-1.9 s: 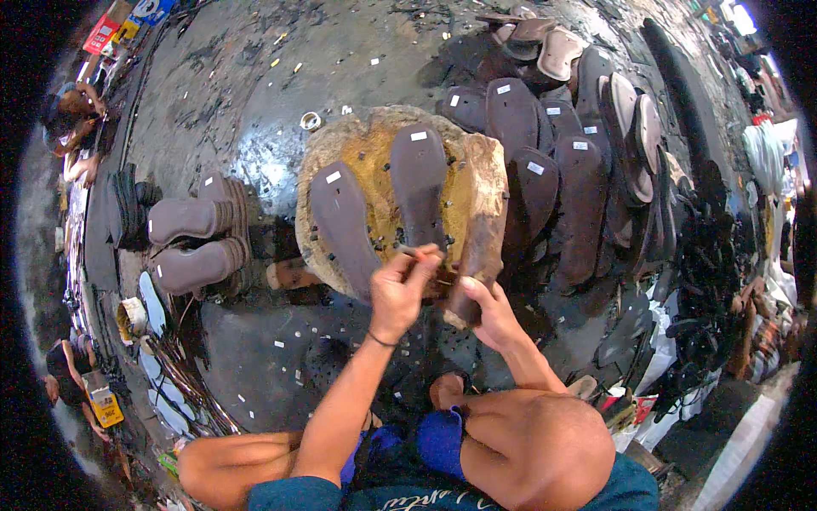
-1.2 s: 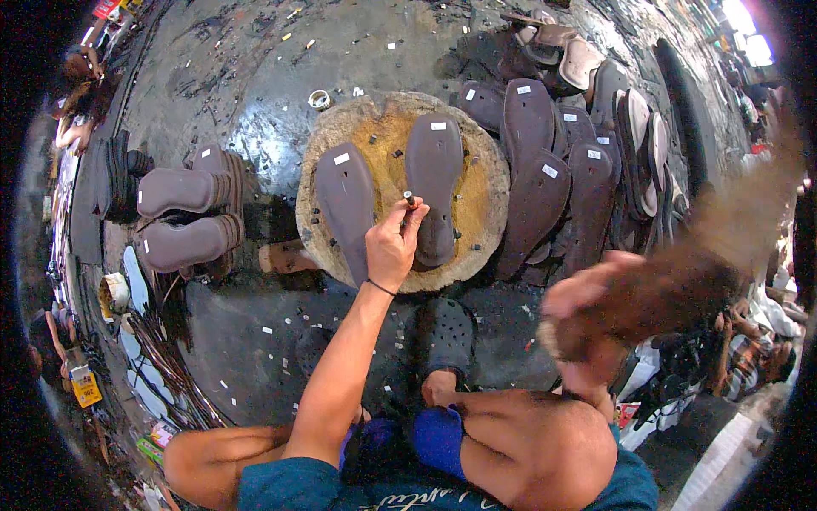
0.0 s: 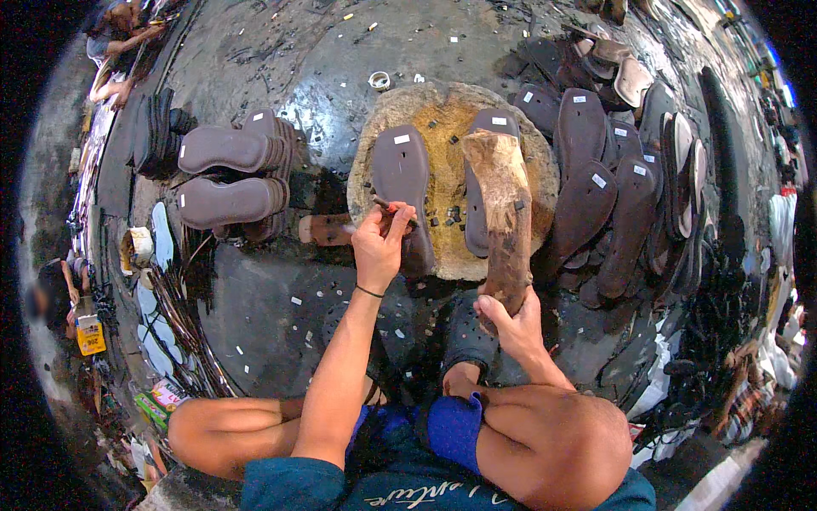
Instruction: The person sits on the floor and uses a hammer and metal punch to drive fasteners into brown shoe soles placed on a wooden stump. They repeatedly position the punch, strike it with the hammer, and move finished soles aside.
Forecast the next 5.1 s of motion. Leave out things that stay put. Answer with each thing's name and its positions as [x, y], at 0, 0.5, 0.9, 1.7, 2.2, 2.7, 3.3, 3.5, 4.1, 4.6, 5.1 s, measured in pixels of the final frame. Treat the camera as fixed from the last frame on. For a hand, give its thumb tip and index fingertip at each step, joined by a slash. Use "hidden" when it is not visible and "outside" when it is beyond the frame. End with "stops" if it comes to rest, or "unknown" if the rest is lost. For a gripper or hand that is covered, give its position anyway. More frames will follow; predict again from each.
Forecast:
wooden club mallet: [503, 220] [461, 252] [489, 224] [623, 194] [566, 288] [555, 321] stops
metal punch: [393, 211] [393, 224] [394, 236] [388, 212] [370, 208] [261, 249] hidden hidden hidden hidden [383, 215]
brown shoe sole: [402, 192] [402, 192] [402, 192] [402, 192] [402, 192] [402, 192] [471, 211] hidden hidden hidden hidden
brown shoe sole: [485, 179] [485, 179] [485, 179] [485, 179] [485, 179] [492, 180] [499, 204] [624, 203] [640, 207] stops
brown shoe sole: [227, 202] [227, 202] [227, 202] [227, 202] [227, 202] [227, 202] [232, 194] [220, 212] [314, 231] [365, 200] [497, 188]
brown shoe sole: hidden hidden hidden hidden hidden hidden hidden hidden hidden [346, 205] [405, 192]
small stack of brown soles: hidden hidden hidden hidden hidden hidden hidden hidden [316, 260] [316, 232] [316, 232]
left hand: [403, 209]/[404, 210] [424, 237]/[422, 229] [411, 237]/[412, 241] [394, 224]/[390, 222] [378, 203]/[382, 209] [261, 230]/[263, 233] [207, 193]/[221, 197] [200, 211]/[214, 205] [300, 251]/[275, 251] [376, 252]/[346, 240] [416, 223]/[394, 217]
right hand: [481, 297]/[489, 283] [496, 322]/[489, 292] [472, 283]/[459, 271] [520, 307]/[525, 249] [534, 342]/[547, 316] [478, 257]/[500, 210] [501, 294]/[524, 248] [599, 282]/[641, 248] [461, 266]/[489, 207] [403, 286]/[411, 241] [487, 252]/[502, 230]

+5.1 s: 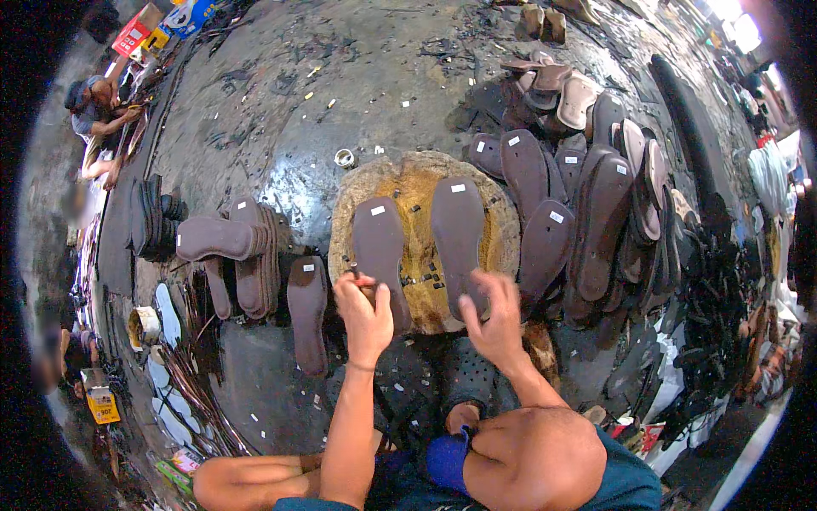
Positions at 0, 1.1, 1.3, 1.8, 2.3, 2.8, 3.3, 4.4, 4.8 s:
wooden club mallet: [540, 351] [540, 351] [533, 353] [513, 328] [439, 249] [406, 234] [512, 233] [504, 239] [498, 249]
metal punch: [364, 284] [323, 154] [335, 157] [342, 218] [367, 210] [366, 221] [421, 231] [461, 204] [420, 178]
left hand: [394, 286]/[375, 283] [339, 153]/[331, 152] [349, 157]/[340, 154] [346, 216]/[348, 207] [377, 214]/[375, 211] [379, 218]/[372, 218] [428, 225]/[432, 225] [467, 206]/[455, 202] [433, 173]/[428, 181]
right hand: [462, 302]/[473, 279] [531, 403]/[570, 377] [534, 403]/[564, 380] [536, 393]/[556, 370] [473, 336]/[483, 307] [423, 310]/[427, 289] [486, 294]/[491, 284] [475, 292]/[479, 290] [474, 292]/[475, 292]

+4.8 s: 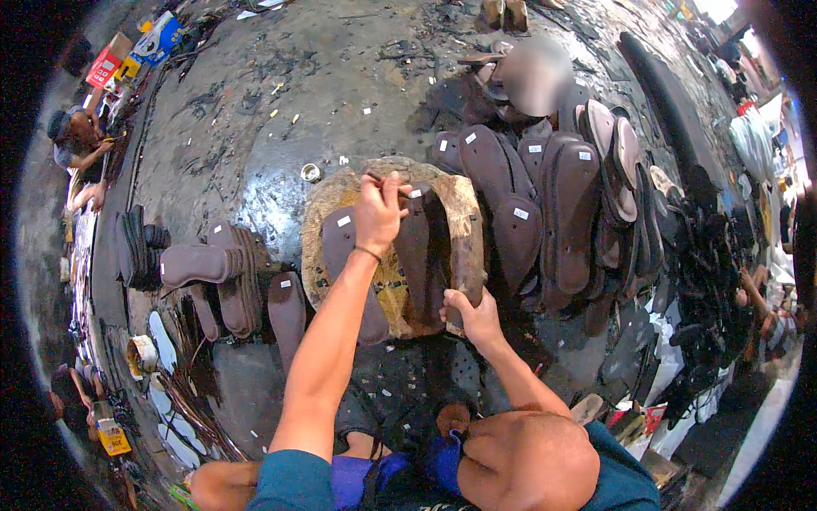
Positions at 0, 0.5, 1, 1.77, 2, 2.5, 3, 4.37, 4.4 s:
wooden club mallet: [465, 250] [505, 282] [545, 261] [493, 277] [481, 280] [530, 245] [467, 293] [419, 309] [419, 304]
metal punch: [389, 185] [399, 283] [419, 260] [412, 290] [402, 298] [399, 267] [411, 275] hidden hidden
left hand: [401, 179]/[399, 187] [420, 282]/[417, 272] [442, 266]/[435, 261] [425, 284]/[428, 290] [406, 294]/[410, 289] [416, 272]/[413, 269] [416, 270]/[413, 269] [387, 279]/[380, 271] [386, 280]/[379, 273]
right hand: [453, 293]/[455, 292] [481, 337]/[486, 328] [515, 354]/[527, 322] [479, 332]/[472, 320] [467, 330]/[471, 322] [507, 349]/[512, 315] [466, 344]/[466, 340] [445, 355]/[441, 338] [443, 354]/[440, 342]

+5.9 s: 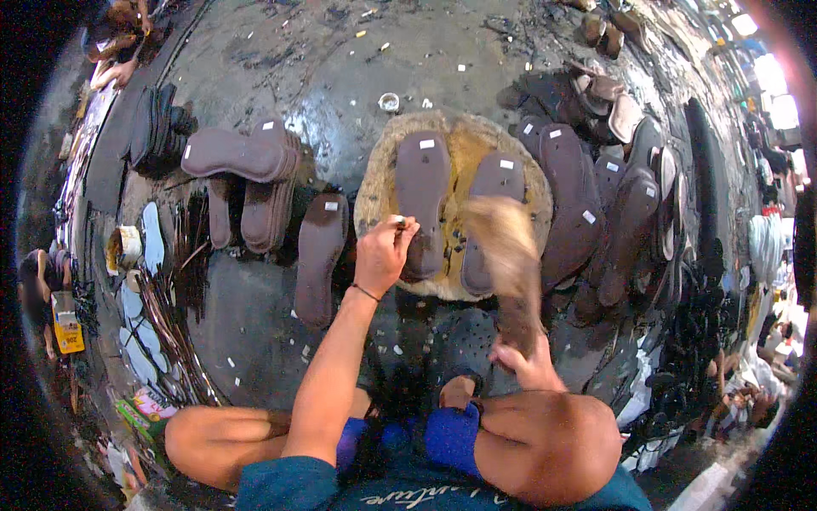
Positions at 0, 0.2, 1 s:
wooden club mallet: [511, 275] [559, 337] [559, 337]
metal punch: [401, 226] [344, 201] hidden
brown shoe sole: [492, 217] [492, 217] [473, 154]
brown shoe sole: [421, 202] [421, 202] [466, 163]
left hand: [413, 224]/[403, 221] [349, 192]/[358, 196] [329, 273]/[294, 266]
right hand: [497, 352]/[502, 332] [531, 367]/[561, 348] [458, 234]/[487, 188]

